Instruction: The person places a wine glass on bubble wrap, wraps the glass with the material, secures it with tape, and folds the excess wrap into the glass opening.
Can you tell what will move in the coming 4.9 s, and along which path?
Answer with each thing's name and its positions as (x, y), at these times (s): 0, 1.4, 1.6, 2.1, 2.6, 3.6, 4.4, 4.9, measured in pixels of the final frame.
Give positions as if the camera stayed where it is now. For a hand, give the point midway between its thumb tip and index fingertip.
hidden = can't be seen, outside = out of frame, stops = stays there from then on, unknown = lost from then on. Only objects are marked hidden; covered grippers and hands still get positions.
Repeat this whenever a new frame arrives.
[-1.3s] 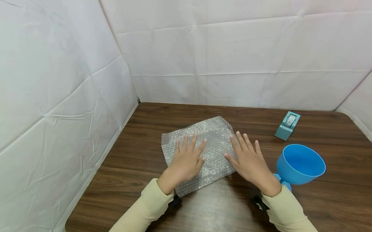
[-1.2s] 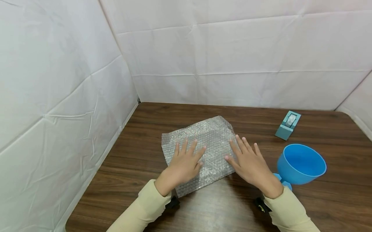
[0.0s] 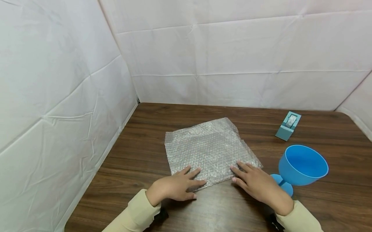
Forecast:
left hand: (203, 186) (190, 176) (191, 176) (197, 169) (216, 142) (274, 148) (286, 154) (289, 156)
right hand: (232, 172) (220, 188) (221, 188) (222, 188) (236, 168) (330, 154) (310, 162) (307, 164)

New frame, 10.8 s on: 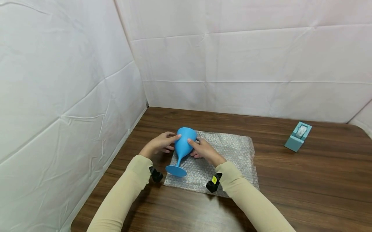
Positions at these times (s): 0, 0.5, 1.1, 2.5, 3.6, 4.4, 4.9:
blue plastic wine glass: (184, 148) (184, 148) (186, 148) (196, 150) (203, 150) stops
left hand: (179, 135) (179, 134) (181, 133) (187, 131) (194, 135) (195, 136) (197, 136)
right hand: (194, 138) (195, 138) (196, 134) (208, 140) (213, 139) stops

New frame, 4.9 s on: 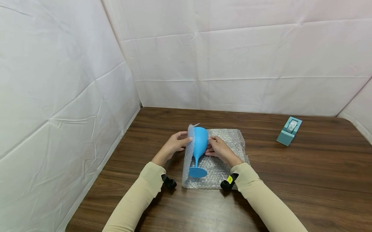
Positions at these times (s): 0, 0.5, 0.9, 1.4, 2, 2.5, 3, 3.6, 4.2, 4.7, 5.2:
blue plastic wine glass: (199, 148) (200, 148) (201, 148) (203, 148) (204, 148) (205, 148) (205, 148) (207, 148) stops
left hand: (191, 135) (192, 135) (193, 134) (195, 133) (197, 133) (199, 133) (201, 132) (205, 132) (207, 132) (207, 131) (203, 131)
right hand: (209, 138) (209, 138) (210, 139) (211, 140) (212, 141) (212, 142) (214, 142) (216, 142) stops

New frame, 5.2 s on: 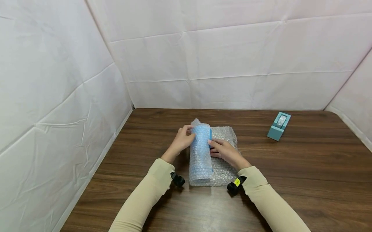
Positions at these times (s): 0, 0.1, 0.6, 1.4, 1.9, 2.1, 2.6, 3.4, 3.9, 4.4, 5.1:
clear bubble wrap sheet: (211, 156) (211, 156) (212, 156) (214, 155) (214, 154) (214, 154) (215, 154) (217, 154) stops
blue plastic wine glass: (202, 147) (202, 147) (205, 146) (207, 147) (208, 147) (208, 147) (210, 146) (213, 146) (214, 146) stops
left hand: (195, 130) (196, 131) (198, 132) (201, 132) (203, 132) (204, 132) (205, 132) (210, 131) (212, 131) stops
right hand: (210, 139) (211, 140) (214, 139) (217, 140) (219, 141) (220, 140) (221, 141) (224, 142) (225, 142) (226, 141) (226, 139)

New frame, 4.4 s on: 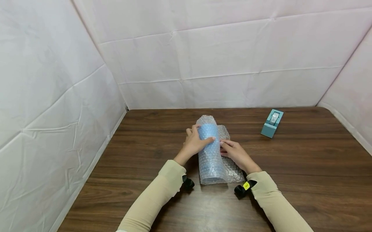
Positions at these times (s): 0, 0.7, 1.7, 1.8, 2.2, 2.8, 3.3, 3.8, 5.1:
clear bubble wrap sheet: (214, 152) (214, 152) (217, 152) (217, 152) (218, 151) (219, 151) (221, 151) (221, 150) (218, 147)
blue plastic wine glass: (210, 145) (210, 145) (214, 145) (215, 145) (216, 145) (217, 145) (219, 144) (220, 144) (216, 141)
right hand: (220, 140) (220, 138) (222, 138) (222, 138) (223, 138) (225, 137) (227, 138) stops

